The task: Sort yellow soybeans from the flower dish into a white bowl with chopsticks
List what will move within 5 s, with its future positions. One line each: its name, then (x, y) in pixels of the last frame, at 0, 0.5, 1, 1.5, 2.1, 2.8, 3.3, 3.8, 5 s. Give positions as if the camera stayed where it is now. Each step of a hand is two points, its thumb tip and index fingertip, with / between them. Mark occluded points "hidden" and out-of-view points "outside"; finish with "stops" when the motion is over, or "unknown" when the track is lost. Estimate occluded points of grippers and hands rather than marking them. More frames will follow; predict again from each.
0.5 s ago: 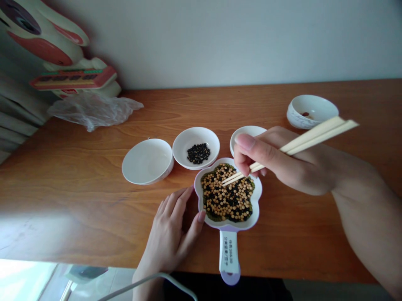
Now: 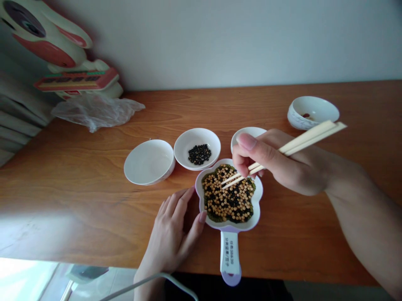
pair of wooden chopsticks: (281, 153) (276, 151) (276, 151) (297, 139) (335, 112) (275, 156) (273, 156) (275, 154) (270, 161)
right hand: (238, 142)/(250, 179) (239, 137)/(247, 179) (240, 134)/(249, 179) (262, 112)/(262, 170) (395, 39)/(315, 123) (240, 142)/(246, 175) (238, 144)/(244, 175) (238, 139)/(245, 175) (237, 144)/(243, 181)

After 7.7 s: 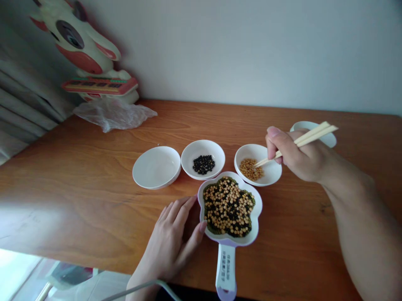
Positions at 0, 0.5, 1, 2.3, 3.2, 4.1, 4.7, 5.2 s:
pair of wooden chopsticks: (294, 145) (296, 143) (292, 147) (290, 148) (296, 138) (306, 142) (313, 160) (279, 172)
right hand: (268, 131)/(275, 158) (271, 130)/(272, 158) (266, 134)/(269, 162) (264, 138)/(273, 165) (277, 120)/(275, 151) (279, 126)/(275, 157) (294, 128)/(279, 178) (256, 153)/(258, 189)

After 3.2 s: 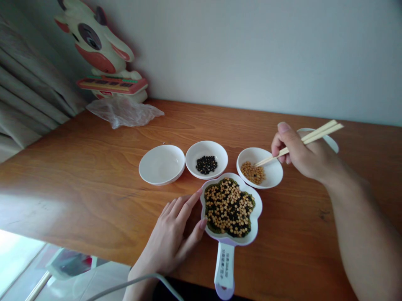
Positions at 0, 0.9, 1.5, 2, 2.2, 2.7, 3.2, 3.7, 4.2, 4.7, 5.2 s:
pair of wooden chopsticks: (298, 144) (307, 148) (313, 165) (280, 174) (278, 174) (273, 174) (279, 174) (275, 175) (275, 174) (324, 152) (313, 173)
yellow soybean: hidden hidden hidden hidden hidden hidden hidden hidden (228, 195) (253, 163) hidden
right hand: (281, 126)/(277, 156) (282, 132)/(277, 161) (296, 134)/(280, 180) (259, 155)/(259, 190) (258, 155)/(257, 190) (256, 156)/(255, 191) (261, 153)/(259, 190) (258, 154)/(258, 191) (256, 155)/(256, 191) (374, 97)/(309, 157) (293, 145)/(273, 191)

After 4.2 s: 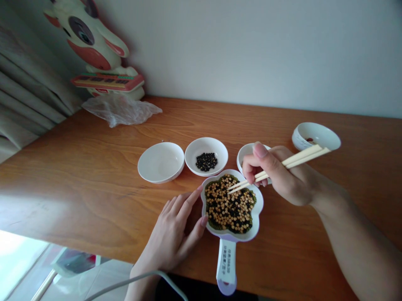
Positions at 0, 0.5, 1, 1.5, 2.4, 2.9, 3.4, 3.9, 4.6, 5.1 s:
pair of wooden chopsticks: (276, 169) (328, 145) (317, 167) (268, 180) (270, 179) (267, 179) (266, 179) (265, 179) (264, 180) (303, 164)
yellow soybean: (229, 191) (254, 159) hidden hidden hidden hidden hidden hidden hidden hidden
yellow soybean: hidden hidden hidden hidden hidden hidden hidden hidden (218, 195) (225, 184)
right hand: (257, 150)/(257, 187) (383, 83)/(312, 151) (297, 138)/(275, 187) (246, 161)/(244, 195) (247, 159)/(246, 196) (243, 161)/(245, 195) (245, 160)/(244, 193) (238, 162)/(241, 192) (240, 160)/(240, 194) (280, 135)/(264, 183)

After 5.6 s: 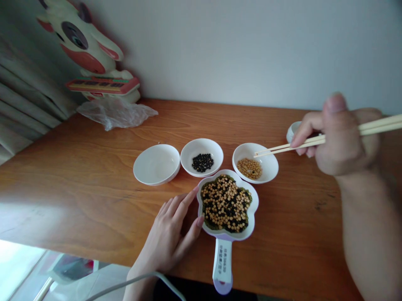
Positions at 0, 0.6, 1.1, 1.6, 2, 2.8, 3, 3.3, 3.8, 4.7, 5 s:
pair of wooden chopsticks: (323, 139) (291, 142) (290, 141) (289, 142) (290, 141) (286, 163) (280, 168) (275, 167) (276, 170) (270, 172) (273, 171)
right hand: (328, 95)/(294, 146) (272, 124)/(272, 154) (269, 124)/(270, 153) (269, 125)/(271, 152) (269, 126)/(270, 152) (260, 147)/(263, 184) (256, 149)/(259, 186) (251, 150)/(256, 186) (253, 151)/(258, 188) (244, 156)/(250, 188) (245, 155)/(253, 188)

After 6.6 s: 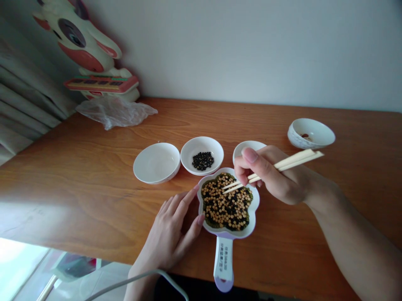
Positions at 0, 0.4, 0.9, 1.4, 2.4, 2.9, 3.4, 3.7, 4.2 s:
pair of wooden chopsticks: (271, 171) (310, 157) (324, 136) (328, 134) (309, 136) (294, 137) (306, 133) (305, 134) (323, 131)
yellow soybean: (224, 191) (230, 180) hidden hidden hidden hidden hidden hidden hidden
right hand: (243, 154)/(251, 188) (290, 126)/(274, 176) (328, 96)/(293, 146) (294, 117)/(291, 152) (278, 123)/(278, 153) (274, 124)/(277, 149) (283, 121)/(282, 146) (276, 120)/(274, 148) (291, 119)/(286, 149)

